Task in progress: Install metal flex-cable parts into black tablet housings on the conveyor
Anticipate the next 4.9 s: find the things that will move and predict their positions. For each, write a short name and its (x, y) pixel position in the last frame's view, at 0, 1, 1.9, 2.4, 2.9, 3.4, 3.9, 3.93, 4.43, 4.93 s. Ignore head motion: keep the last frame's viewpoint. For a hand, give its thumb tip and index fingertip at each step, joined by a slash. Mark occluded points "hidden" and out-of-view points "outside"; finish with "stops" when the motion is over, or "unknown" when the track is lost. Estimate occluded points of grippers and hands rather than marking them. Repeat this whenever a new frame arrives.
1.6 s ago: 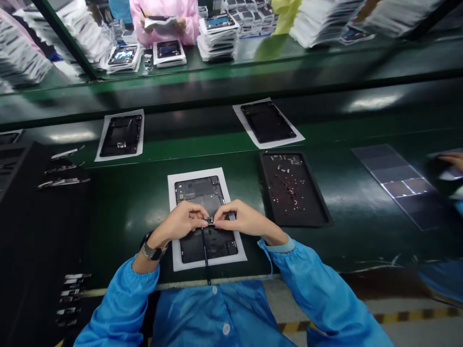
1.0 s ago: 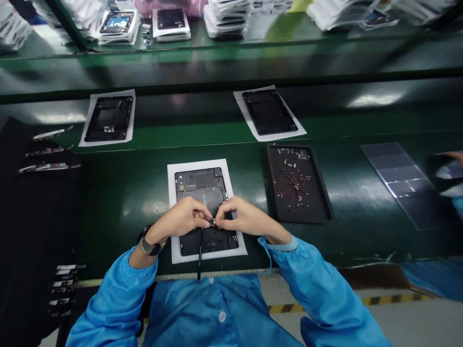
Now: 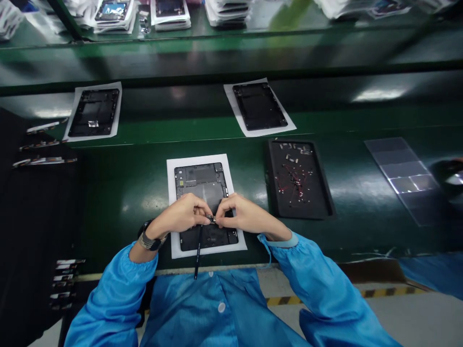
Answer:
black flex cable with small board: (199, 245) (203, 245) (211, 194) (227, 201) (227, 203) (228, 203) (230, 204) (230, 205) (229, 205) (207, 199)
left hand: (211, 223)/(212, 223) (213, 225)/(214, 224) (200, 200)/(198, 189) (218, 227)/(216, 222) (221, 228)/(219, 224) (222, 228)/(219, 225) (222, 229)/(220, 226) (223, 229)/(220, 226) (224, 230)/(221, 227) (206, 221)/(206, 225)
right hand: (218, 221)/(218, 227) (213, 224)/(214, 227) (221, 227)/(222, 230) (226, 233)/(227, 232) (226, 232)/(228, 233) (225, 231)/(227, 232) (223, 229)/(228, 233) (223, 229)/(228, 233) (222, 230)/(228, 234) (231, 139)/(229, 140)

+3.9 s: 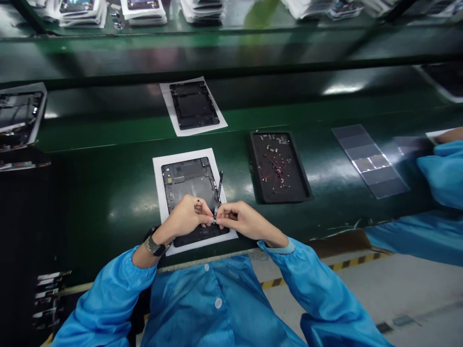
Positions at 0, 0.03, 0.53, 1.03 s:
black flex cable with small board: (218, 197) (219, 197) (218, 197) (197, 194)
left hand: (213, 221)/(211, 218) (213, 221)/(211, 218) (215, 222)/(211, 219) (197, 215)/(197, 219)
right hand: (214, 220)/(219, 224) (213, 221)/(219, 225) (213, 221)/(219, 225) (215, 133)/(213, 134)

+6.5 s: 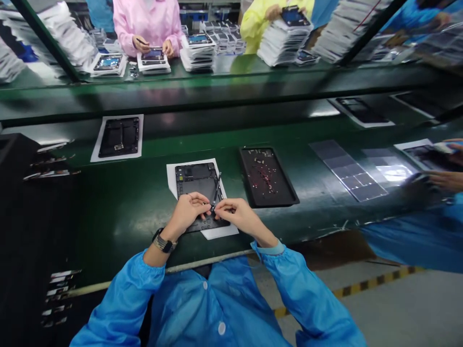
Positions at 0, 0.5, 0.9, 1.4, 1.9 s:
left hand: (214, 207)/(208, 203) (215, 210)/(210, 205) (214, 212)/(210, 207) (219, 215)/(211, 210) (216, 217)/(212, 214)

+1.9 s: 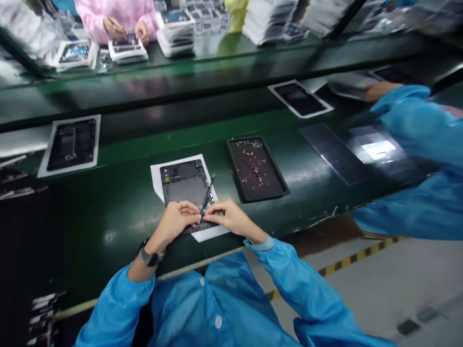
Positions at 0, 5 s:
right hand: (205, 217)/(204, 217) (211, 173)/(209, 178)

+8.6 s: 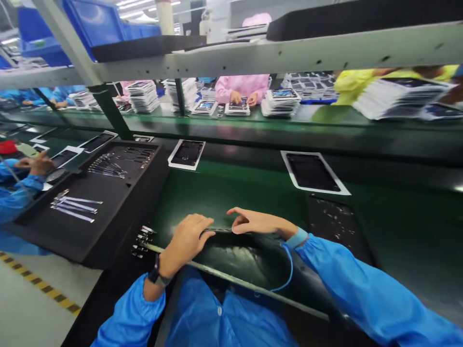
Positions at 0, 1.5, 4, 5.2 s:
circuit board strip with flex cables: hidden (212, 203) (167, 208) (167, 208)
circuit board strip with flex cables: hidden (211, 221) (209, 220) (191, 212)
circuit board strip with flex cables: hidden (212, 232) (214, 230) (200, 235)
left hand: (209, 230)/(212, 224) (207, 202)/(205, 203) (210, 236)/(218, 224) (198, 229)/(203, 219)
right hand: (230, 230)/(223, 215) (212, 198)/(218, 202) outside (218, 221)/(206, 224)

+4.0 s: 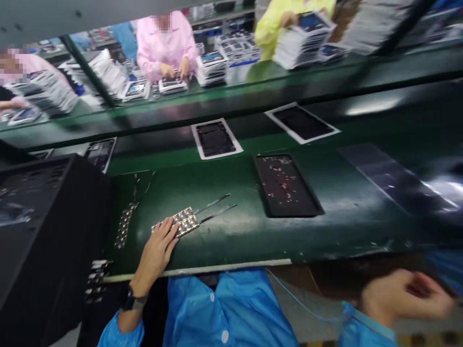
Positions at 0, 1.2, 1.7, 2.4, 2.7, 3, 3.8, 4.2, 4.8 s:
circuit board strip with flex cables: (174, 219) (150, 220) (131, 226) stops
circuit board strip with flex cables: (180, 228) (164, 243) (192, 216) (199, 225) (203, 223) (208, 219) (206, 219) (201, 220) (209, 220)
left hand: (176, 239)/(181, 222) (158, 240)/(162, 225) (170, 215)/(169, 201) (189, 232)/(190, 212) (195, 222)/(200, 217) (201, 214)/(201, 217) (194, 213)/(193, 215) (193, 212)/(191, 217) (207, 210)/(205, 215)
right hand: (391, 252)/(393, 246) (177, 221)/(167, 229) (204, 205)/(207, 210) (202, 228)/(204, 223) (206, 226)/(207, 222) (216, 215)/(214, 218) (216, 211)/(213, 214) (207, 212)/(208, 218) (208, 211)/(208, 219)

